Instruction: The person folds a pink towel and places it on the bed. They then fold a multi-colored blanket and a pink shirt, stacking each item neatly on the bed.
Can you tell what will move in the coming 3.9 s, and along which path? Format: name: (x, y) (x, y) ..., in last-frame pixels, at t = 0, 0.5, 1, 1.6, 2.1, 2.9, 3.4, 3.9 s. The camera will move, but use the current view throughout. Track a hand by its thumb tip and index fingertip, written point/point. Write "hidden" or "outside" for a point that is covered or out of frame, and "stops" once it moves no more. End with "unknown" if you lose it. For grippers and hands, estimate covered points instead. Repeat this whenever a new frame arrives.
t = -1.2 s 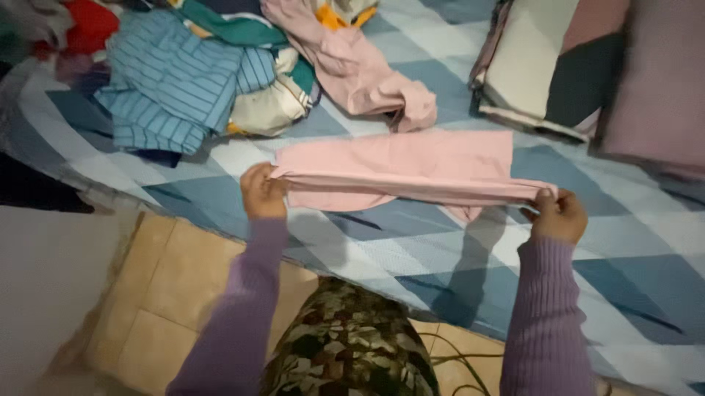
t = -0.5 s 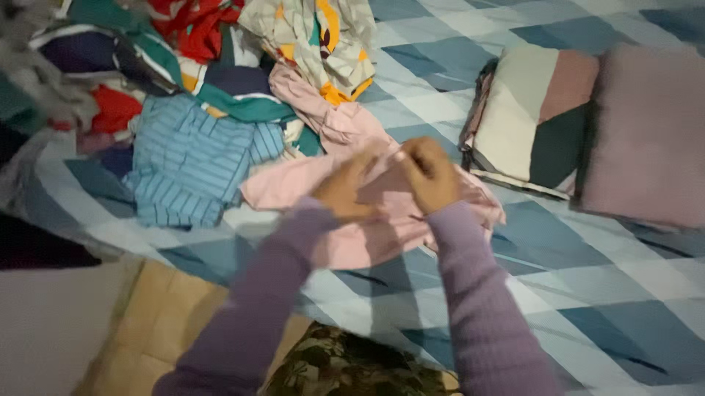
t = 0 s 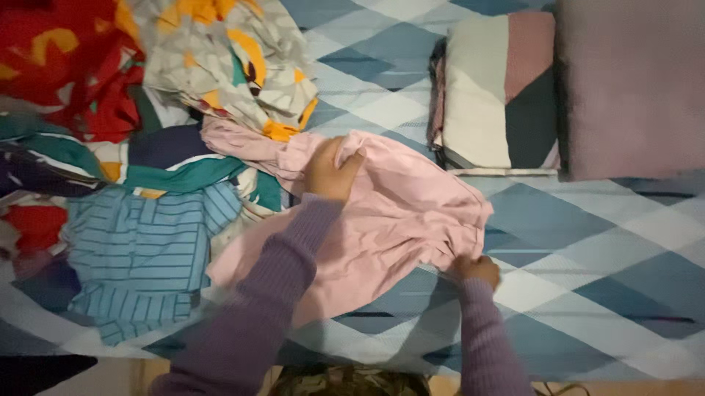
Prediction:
pink towel: (369, 225) (347, 230) (359, 228) (377, 224) (438, 118) (361, 213) (352, 207) (345, 186)
left hand: (359, 152)/(350, 143) (438, 199)/(436, 188) (449, 241)/(442, 213) (294, 211)/(283, 206) (163, 116)/(143, 117) (312, 315)/(303, 313) (298, 258)/(290, 250) (268, 166)/(260, 173)
right hand: (463, 251)/(483, 261) (449, 197)/(470, 187) (452, 217)/(456, 202) (488, 234)/(491, 206) outside (467, 297)/(448, 293) (467, 238)/(456, 228) (398, 134)/(396, 125)

